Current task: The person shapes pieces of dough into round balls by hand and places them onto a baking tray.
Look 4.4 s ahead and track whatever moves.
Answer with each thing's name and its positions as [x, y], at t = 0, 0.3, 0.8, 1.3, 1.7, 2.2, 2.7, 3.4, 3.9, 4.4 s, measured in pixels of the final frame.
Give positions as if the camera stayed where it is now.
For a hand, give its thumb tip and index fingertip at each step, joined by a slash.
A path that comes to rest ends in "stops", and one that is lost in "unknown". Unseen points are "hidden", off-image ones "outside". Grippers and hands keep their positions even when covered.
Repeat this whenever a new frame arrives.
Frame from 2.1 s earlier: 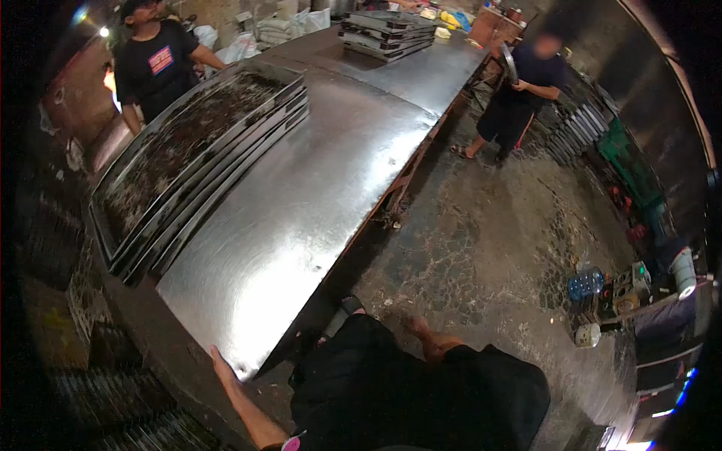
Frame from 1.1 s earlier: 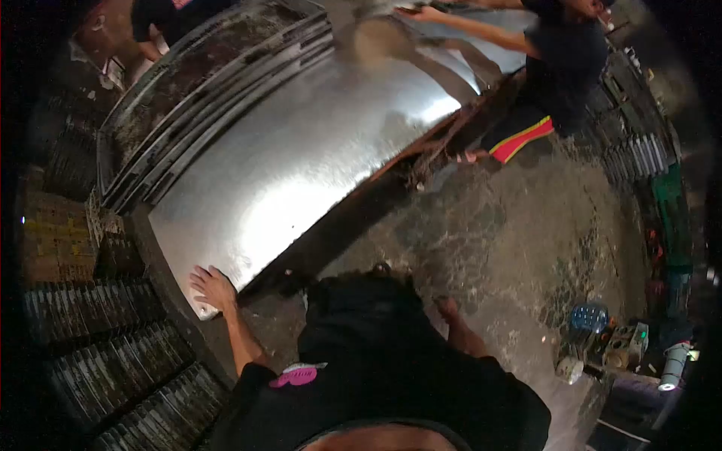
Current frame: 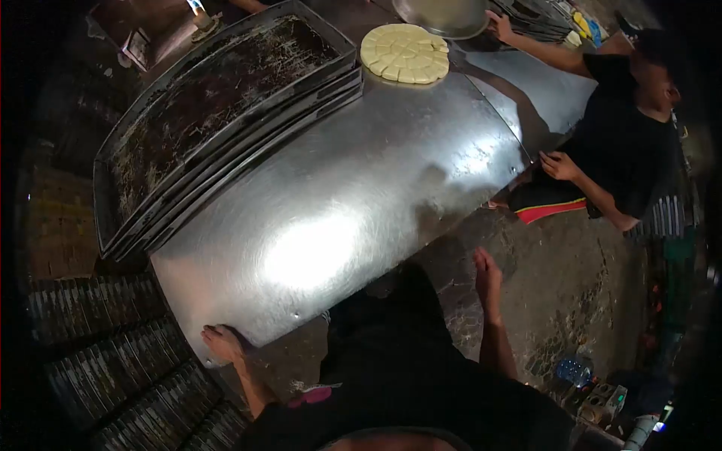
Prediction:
scored slab of yellow dough: [404, 53] [404, 53] [404, 53] [404, 53] [413, 60] [426, 88] [275, 212] stops
small dough piece: hidden hidden hidden hidden hidden hidden [250, 259] [226, 321] [210, 341] [223, 317]
small dough piece: hidden hidden hidden hidden hidden hidden hidden [259, 263] [284, 299] [300, 277]
left hand: [217, 322]/[205, 316] [333, 215]/[320, 202] [418, 130]/[405, 119] [402, 75]/[388, 78] [410, 66]/[398, 65] [410, 88]/[396, 90] [242, 255]/[227, 249] [224, 327]/[214, 323] [216, 331]/[213, 331] [227, 304]/[225, 305]
right hand: [478, 256]/[480, 251] [465, 143]/[462, 134] [469, 57]/[466, 54] [428, 37]/[433, 30] [426, 45]/[429, 37] [438, 67]/[429, 69] [296, 168]/[296, 156] [263, 262]/[260, 258] [277, 302]/[272, 300] [289, 268]/[293, 264]

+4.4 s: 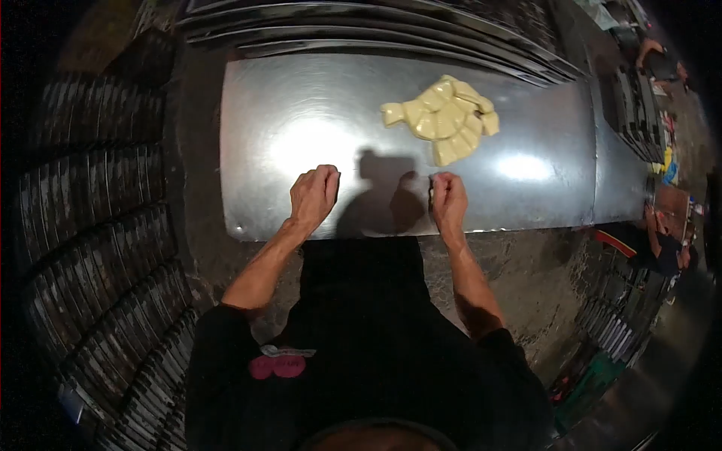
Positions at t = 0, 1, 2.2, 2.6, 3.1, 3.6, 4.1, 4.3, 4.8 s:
small dough piece: [319, 187] [488, 192] [461, 191] [470, 179] [506, 188] [472, 180] [509, 179] [478, 170] [567, 86]
small dough piece: [440, 194] [508, 185] [540, 198] [541, 183] [526, 180] [545, 181] [534, 166] [544, 181] [581, 99]
left hand: [337, 174]/[333, 173] [497, 198]/[496, 192] [474, 198]/[472, 191] [480, 179]/[484, 172] [510, 180]/[512, 174] [488, 178]/[487, 177] [514, 174]/[514, 169] [497, 169]/[493, 165] [565, 94]/[568, 57]
right hand: [435, 179]/[439, 177] [506, 176]/[509, 173] [532, 181]/[535, 182] [538, 175]/[540, 174] [530, 172]/[530, 169] [536, 186]/[539, 181] [532, 171]/[534, 168] [536, 179]/[538, 177] [584, 107]/[584, 96]

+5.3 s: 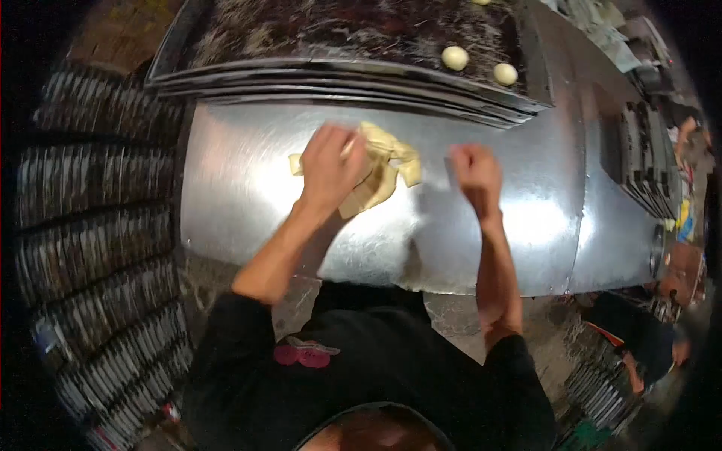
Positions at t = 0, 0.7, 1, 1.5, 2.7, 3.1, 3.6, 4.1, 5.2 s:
small dough piece: hidden [394, 269] [411, 229] [380, 256] [361, 231] [340, 221] [362, 248] [344, 231] [317, 35]
small dough piece: [411, 171] [460, 261] [453, 223] [478, 268] [482, 242] [481, 217] [446, 232] [450, 231] [382, 33]
left hand: [371, 139]/[364, 136] [410, 268]/[411, 261] [427, 240]/[425, 235] [409, 252]/[407, 247] [381, 235]/[385, 229] [357, 226]/[358, 221] [362, 238]/[362, 236] [350, 236]/[344, 205] [369, 238]/[361, 233]
right hand: [456, 147]/[463, 146] [451, 257]/[455, 250] [444, 226]/[451, 225] [459, 250]/[465, 251] [463, 236]/[469, 235] [465, 221]/[467, 218] [443, 219]/[445, 223] [446, 227]/[444, 220] [431, 222]/[437, 217]

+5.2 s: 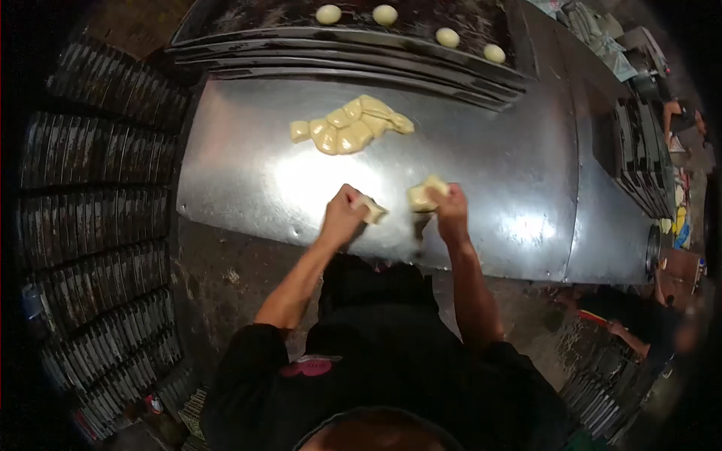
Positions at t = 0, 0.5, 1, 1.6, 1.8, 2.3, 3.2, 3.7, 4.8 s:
small dough piece: [370, 209] [389, 235] [405, 197] [366, 207] [414, 194] [366, 216] [374, 190] [350, 225] [220, 27]
small dough piece: [430, 193] [488, 222] [451, 190] [470, 231] [450, 193] [469, 230] [450, 186] [440, 224] [272, 10]
left hand: [363, 200]/[356, 195] [401, 233]/[399, 225] [419, 202]/[417, 197] [393, 207]/[398, 202] [424, 198]/[425, 192] [391, 212]/[395, 206] [380, 189]/[382, 185] [361, 221]/[368, 200] [159, 178]/[153, 172]
right hand: [426, 187]/[432, 184] [489, 222]/[494, 212] [442, 194]/[447, 192] [451, 212]/[456, 212] [441, 189]/[448, 191] [452, 212]/[458, 213] [439, 188]/[440, 186] [428, 209]/[429, 201] [208, 177]/[209, 149]

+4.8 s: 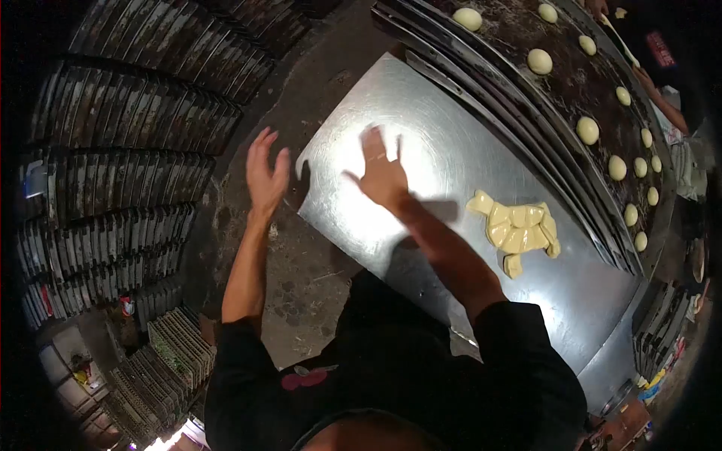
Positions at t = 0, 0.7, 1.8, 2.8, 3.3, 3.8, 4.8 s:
small dough piece: [479, 202] [479, 202] [479, 202] [445, 298] [429, 265] [490, 267] [444, 259]
small dough piece: [512, 265] [512, 265] [512, 265] [502, 333] [510, 346] [521, 286] [536, 336]
left hand: [284, 151]/[276, 135] [520, 345]/[540, 329] [301, 182]/[284, 156] [454, 300]/[460, 298] [449, 280]/[453, 277] [497, 280]/[497, 273] [467, 269]/[471, 267]
right hand: [350, 182]/[364, 147] [574, 296]/[589, 289] [334, 207]/[327, 180] [497, 329]/[502, 326] [497, 322]/[503, 321] [513, 283]/[517, 289] [523, 316]/[528, 320]

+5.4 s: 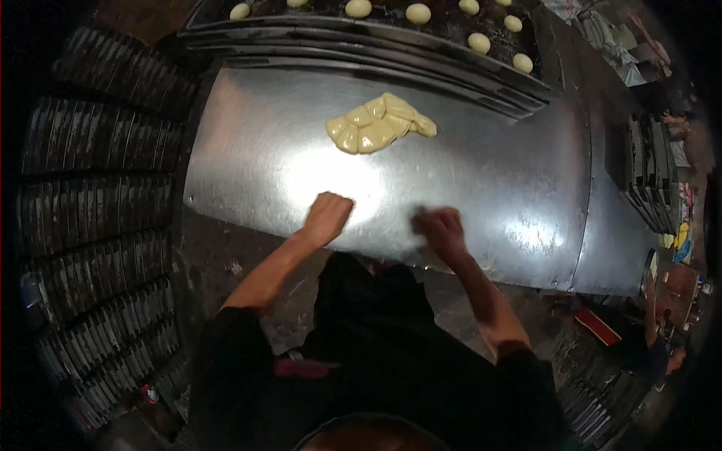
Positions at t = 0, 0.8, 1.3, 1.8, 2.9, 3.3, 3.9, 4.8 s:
small dough piece: [333, 211] [320, 190] [238, 33] outside outside outside hidden hidden
small dough piece: [438, 227] [432, 211] outside outside hidden hidden hidden hidden
small dough piece: hidden hidden hidden hidden [354, 177] [357, 179] [302, 191] [345, 169]
small dough piece: hidden hidden hidden hidden [409, 183] [417, 177] [440, 215] [427, 178]
left hand: [345, 201]/[347, 197] [329, 206]/[323, 175] [246, 40]/[250, 24] [276, 1]/outside [361, 180]/[360, 176] [369, 181]/[370, 172] [323, 193]/[324, 186] [349, 169]/[352, 162]
right hand: [429, 218]/[432, 214] [430, 207]/[429, 196] outside [358, 145]/[366, 133] [401, 178]/[406, 180] [408, 185]/[414, 185] [421, 199]/[427, 198] [422, 174]/[427, 175]

